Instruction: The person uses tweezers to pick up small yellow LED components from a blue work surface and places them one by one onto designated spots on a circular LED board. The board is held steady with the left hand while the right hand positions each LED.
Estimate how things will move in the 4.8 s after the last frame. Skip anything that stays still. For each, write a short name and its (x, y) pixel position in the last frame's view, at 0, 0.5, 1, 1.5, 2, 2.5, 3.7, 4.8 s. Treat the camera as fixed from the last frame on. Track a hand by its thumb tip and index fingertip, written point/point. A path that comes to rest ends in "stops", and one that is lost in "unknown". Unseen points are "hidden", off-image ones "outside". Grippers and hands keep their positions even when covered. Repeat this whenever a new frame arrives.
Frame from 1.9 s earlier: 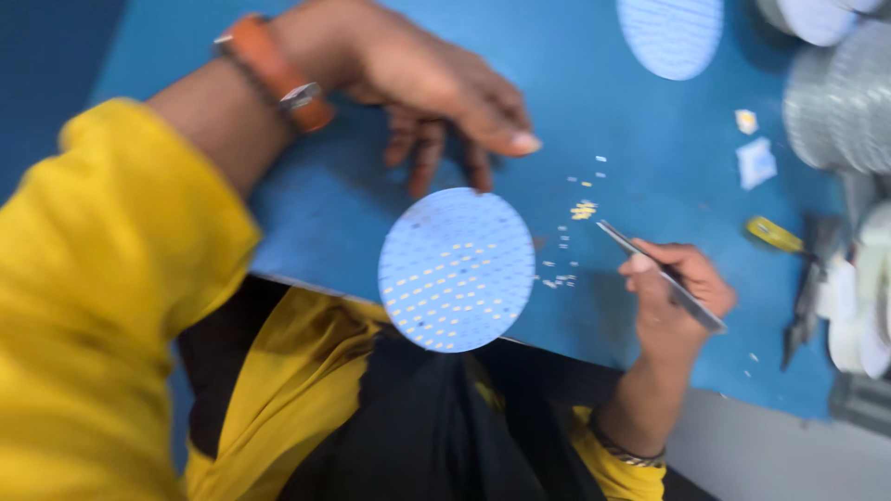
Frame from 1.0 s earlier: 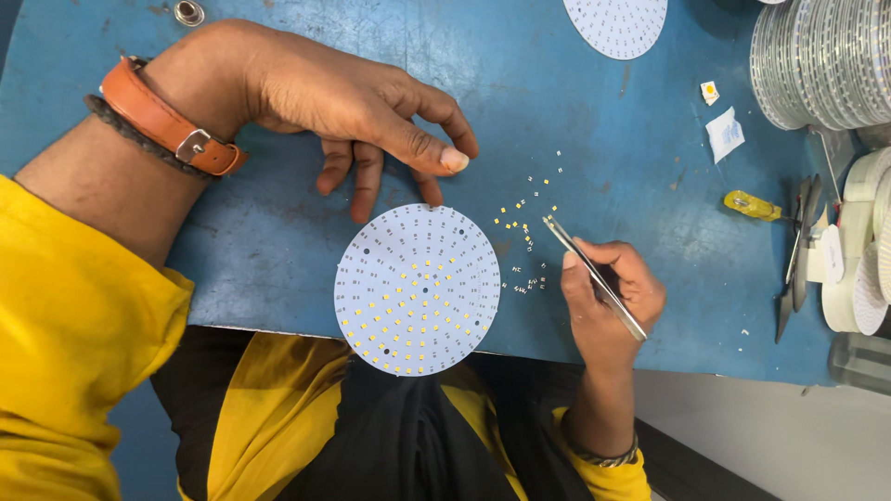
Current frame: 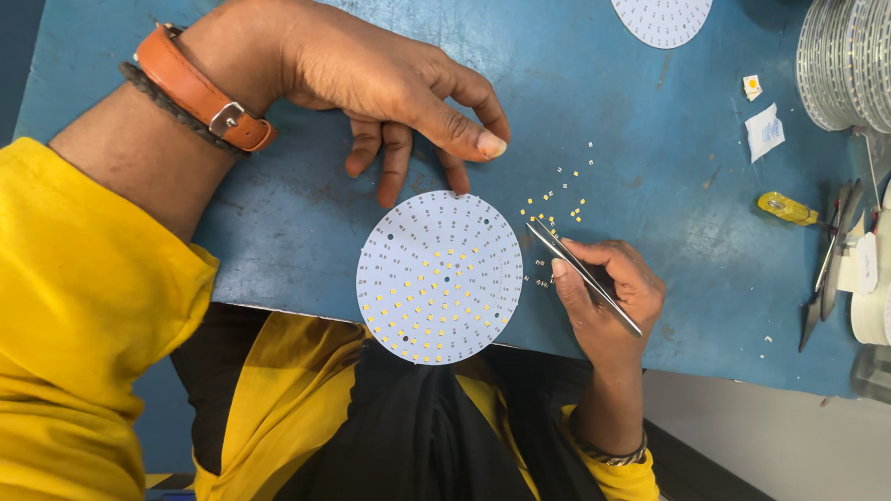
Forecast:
metal tweezers: (586, 277) (675, 288) (651, 294) (575, 317) (552, 328) (584, 265) (593, 309) (580, 273)
small yellow LED chip: (529, 223) (632, 241) (594, 238) (500, 277) (479, 286) hidden hidden hidden
left hand: (488, 154)/(487, 135) (490, 149)/(487, 137) (504, 155)/(498, 120) (495, 126)/(472, 94) (492, 137)/(471, 98) (493, 143)/(487, 118) (491, 134)/(483, 109) (486, 146)/(485, 128)
right hand: (554, 258)/(569, 242) (678, 281)/(665, 285) (643, 283)/(633, 280) (543, 304)/(551, 292) (514, 320)/(529, 302) (556, 242)/(567, 235) (566, 293)/(574, 280) (553, 255)/(566, 240)

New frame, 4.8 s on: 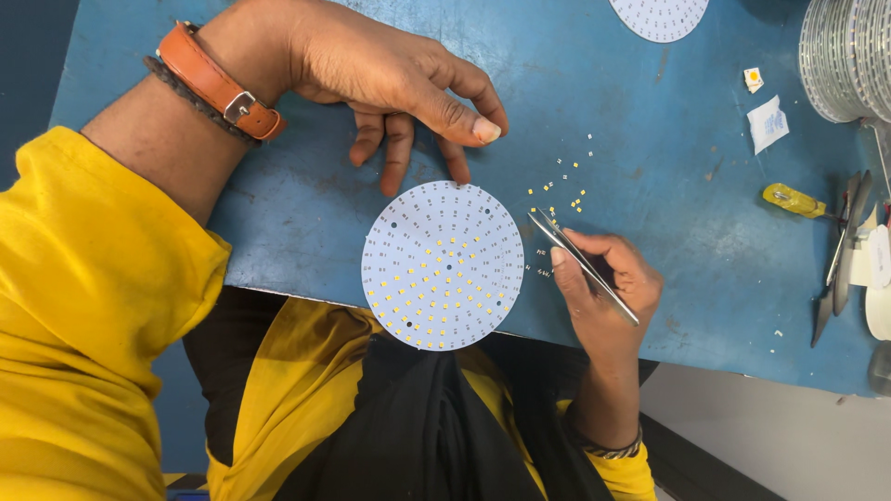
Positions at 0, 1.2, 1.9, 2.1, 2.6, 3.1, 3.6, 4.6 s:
metal tweezers: (585, 267) (589, 327) (598, 270) (597, 270) (596, 270) (578, 354) (561, 360) (603, 276)
small yellow LED chip: hidden hidden (546, 211) (546, 211) (542, 214) (511, 306) (502, 308) hidden
left hand: (485, 141)/(488, 126) (488, 131)/(478, 104) (482, 142)/(490, 125) (481, 140)/(488, 122) (482, 141)/(489, 122) (483, 121)/(474, 101) (483, 123)/(479, 102) (480, 140)/(488, 120)
right hand: (558, 250)/(570, 235) (554, 318)/(563, 302) (571, 250)/(581, 240) (570, 252)/(580, 239) (568, 254)/(577, 240) (546, 335)/(560, 327) (530, 339)/(544, 330) (577, 256)/(588, 246)

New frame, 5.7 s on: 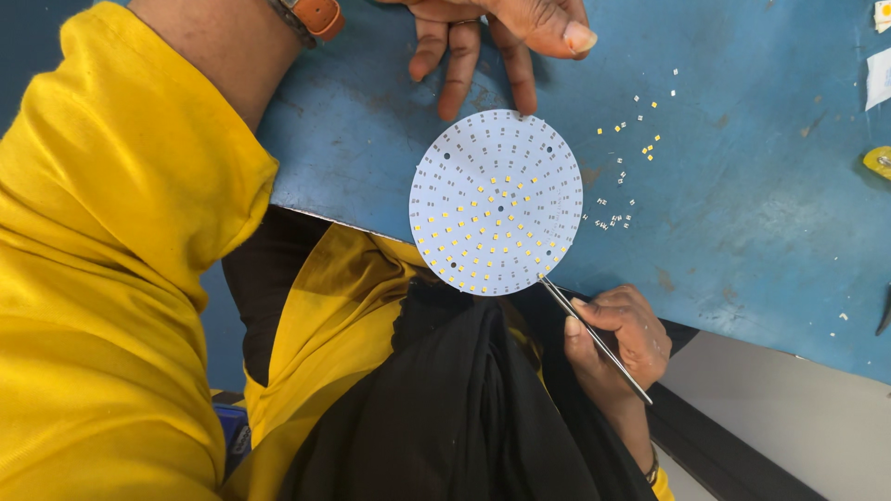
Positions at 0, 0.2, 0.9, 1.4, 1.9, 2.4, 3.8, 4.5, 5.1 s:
metal tweezers: (596, 340) (593, 341) (595, 327) (668, 286) (697, 248) (688, 246) (661, 217) (568, 259) (524, 238)
small yellow LED chip: (600, 131) (600, 131) (600, 131) (600, 131) (600, 131) (600, 131) (600, 131) (511, 174) (475, 156)
left hand: (579, 47)/(564, 32) (579, 48)/(563, 37) (579, 47)/(566, 40) (578, 67)/(576, 54) (574, 76)/(573, 72) (566, 77)/(566, 71) (585, 63)/(576, 60) (568, 48)/(562, 53) (565, 50)/(556, 45)
right hand: (566, 312)/(580, 308) (564, 312)/(578, 308) (566, 301)/(580, 296) (644, 263)/(651, 252) (672, 223)/(681, 218) (661, 222)/(671, 212) (634, 180)/(650, 180) (536, 227)/(553, 218) (490, 217)/(510, 204)

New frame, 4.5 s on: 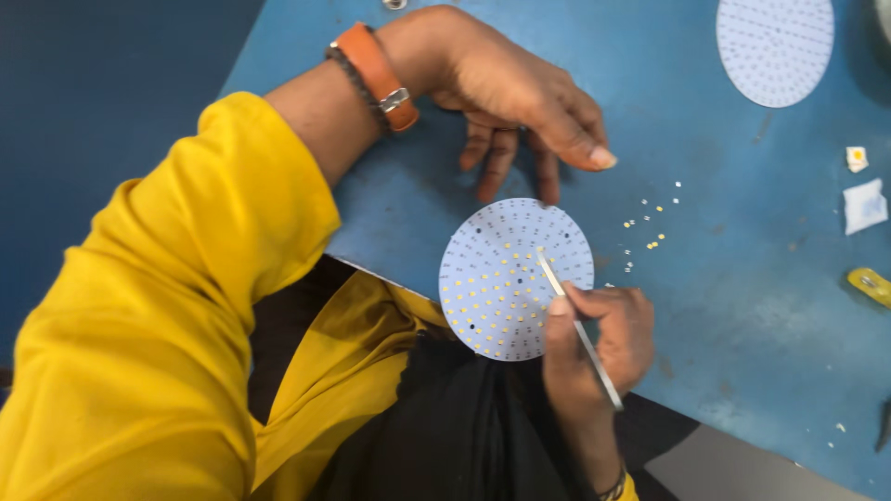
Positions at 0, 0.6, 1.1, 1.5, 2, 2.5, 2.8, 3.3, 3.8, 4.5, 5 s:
metal tweezers: (581, 331) (543, 307) (540, 318) (539, 317) (664, 310) (655, 304) (660, 310) (544, 305) (650, 306) (674, 293) (676, 293)
small yellow LED chip: (539, 252) (509, 231) (507, 230) (507, 230) hidden hidden hidden hidden hidden hidden hidden
small yellow LED chip: hidden (626, 228) (626, 228) (626, 228) (626, 228) (625, 237) (626, 237) (499, 233) hidden hidden hidden
left hand: (601, 168)/(589, 159) (599, 168)/(585, 153) (597, 172)/(583, 156) (595, 171)/(585, 151) (604, 181)/(591, 174) (598, 179)/(587, 170) (612, 179)/(600, 165) (602, 173)/(589, 157) (603, 184)/(590, 168) (595, 190)/(587, 177) (608, 189)/(592, 176)
right hand: (555, 299)/(571, 294) (515, 284)/(533, 275) (513, 291)/(533, 289) (509, 293)/(529, 284) (650, 282)/(658, 280) (632, 279)/(648, 274) (640, 278)/(650, 273) (515, 283)/(532, 273) (632, 272)/(646, 269) (661, 263)/(671, 264) (665, 263)/(669, 259)

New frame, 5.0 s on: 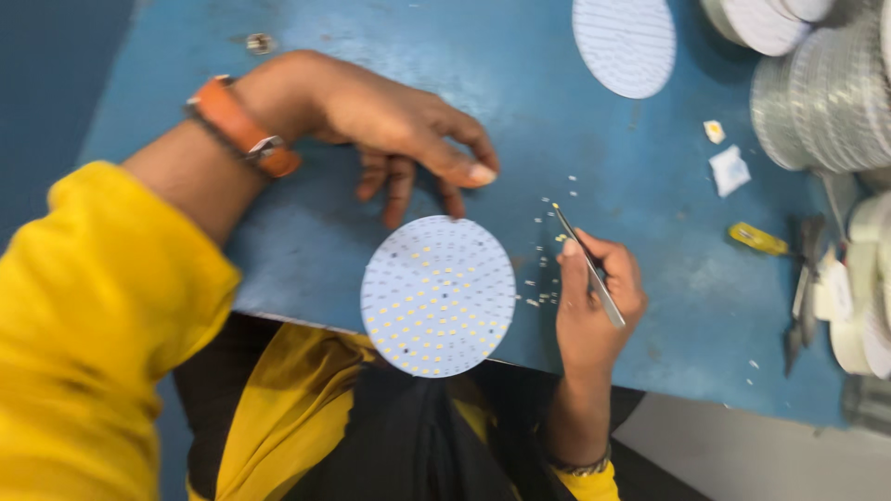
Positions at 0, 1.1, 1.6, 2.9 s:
metal tweezers: (590, 267) (647, 318) (614, 289) (608, 288)
right hand: (574, 241)/(578, 235) (624, 293)/(634, 284) (593, 273)/(602, 263) (586, 270)/(593, 260)

